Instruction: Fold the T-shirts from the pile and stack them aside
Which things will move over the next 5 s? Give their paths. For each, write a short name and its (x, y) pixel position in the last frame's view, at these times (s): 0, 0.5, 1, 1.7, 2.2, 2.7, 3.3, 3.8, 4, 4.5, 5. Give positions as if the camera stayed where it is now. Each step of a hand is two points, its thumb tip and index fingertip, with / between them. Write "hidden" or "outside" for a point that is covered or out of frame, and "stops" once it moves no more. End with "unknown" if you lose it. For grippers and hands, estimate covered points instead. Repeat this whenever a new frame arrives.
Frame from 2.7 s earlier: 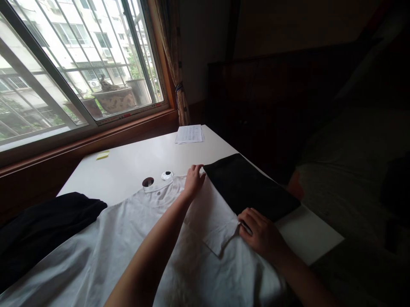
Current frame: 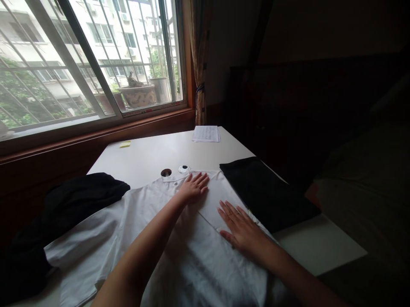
white T-shirt: (184, 256) (185, 261) (179, 262) (184, 265) (186, 262) (192, 257) (189, 256) (188, 254) (187, 254) (185, 254) (185, 257)
left hand: (207, 189)/(210, 178) (185, 205)/(190, 196) unknown
right hand: (222, 232)/(218, 210) (223, 234)/(218, 212) (202, 223)/(194, 213) (123, 261)/(116, 241) (145, 192)/(138, 196) (137, 202)/(133, 189) (134, 200)/(126, 192) (128, 199)/(127, 192) (131, 199)/(126, 192) (123, 200)/(121, 197) (119, 225)/(116, 211)

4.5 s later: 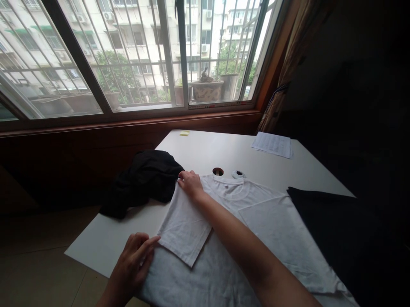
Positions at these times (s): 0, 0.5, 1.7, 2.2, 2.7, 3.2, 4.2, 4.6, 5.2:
white T-shirt: (228, 263) (227, 265) (229, 265) (227, 265) (229, 262) (228, 257) (228, 254) (227, 254) (224, 251)
left hand: (151, 250)/(160, 237) (157, 255)/(167, 239) (189, 244)/(190, 221) (196, 233)/(193, 211) (205, 187)/(200, 176) (205, 180)/(199, 169) (205, 170)/(199, 163) (205, 170)/(199, 163) unknown
right hand: (179, 181)/(179, 177) (173, 200)/(173, 188) (188, 188)/(185, 177) (229, 179)/(228, 170) (245, 178)/(247, 171) (245, 173)/(246, 166) (244, 171)/(246, 164) stops

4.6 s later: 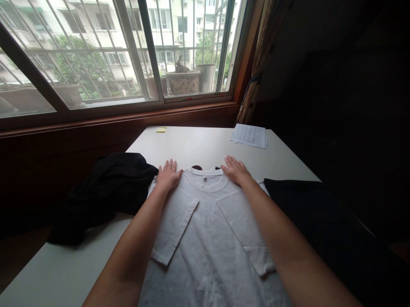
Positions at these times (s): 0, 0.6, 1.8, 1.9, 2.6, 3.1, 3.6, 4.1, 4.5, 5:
white T-shirt: (208, 258) (207, 253) (210, 267) (210, 268) (213, 270) (212, 265) (209, 266) (210, 274) (207, 276) (209, 279)
right hand: (222, 166)/(225, 158) (221, 163)/(224, 156) (252, 250)/(248, 222) (254, 256)/(250, 227) (254, 254)/(250, 226) (249, 236)/(245, 212) (252, 247)/(248, 220) (263, 277)/(260, 244) stops

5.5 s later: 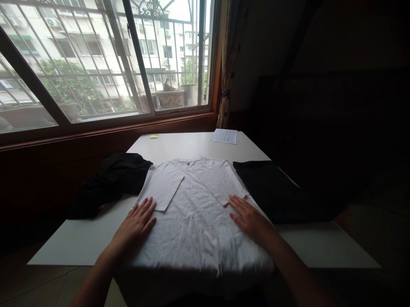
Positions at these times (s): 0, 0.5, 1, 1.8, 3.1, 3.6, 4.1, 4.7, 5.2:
white T-shirt: (195, 223) (194, 224) (194, 225) (195, 222) (211, 217) (217, 216) (219, 213) (224, 214) (219, 208)
right hand: (232, 214)/(227, 200) (234, 213)/(227, 203) (264, 227)/(273, 226) (265, 221)/(265, 220) (270, 201)/(262, 201) (267, 179)/(260, 180) (251, 158)/(247, 159) (277, 181)/(269, 173) (258, 169)/(252, 161)

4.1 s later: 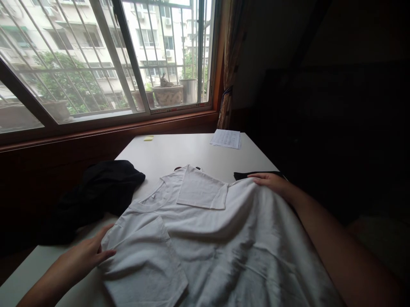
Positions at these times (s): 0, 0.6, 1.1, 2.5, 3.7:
white T-shirt: (215, 246) (221, 242) (216, 233) (217, 231) (214, 223)
left hand: (114, 248)/(115, 226) (173, 174)/(171, 170) (161, 171)/(159, 171) (154, 166)/(154, 164) (163, 157)/(164, 157)
right hand: (255, 175)/(251, 175) (288, 210)/(277, 193) (264, 189)/(257, 177) unknown

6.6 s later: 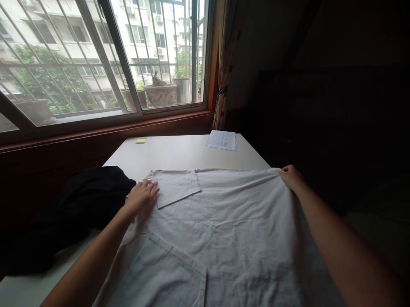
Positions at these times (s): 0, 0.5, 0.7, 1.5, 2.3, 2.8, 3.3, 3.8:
white T-shirt: (211, 237) (213, 233) (210, 228) (208, 226) (207, 225) (208, 223) (209, 224) (210, 226)
left hand: (157, 189)/(157, 181) (158, 171)/(158, 168) (156, 168)/(155, 169) unknown
right hand: (281, 173)/(282, 170) (273, 169)/(269, 165) (272, 163)/(267, 158) (210, 175)/(213, 167) (242, 168)/(246, 162) (251, 165)/(248, 162) (242, 184)/(239, 177) (266, 191)/(265, 180)

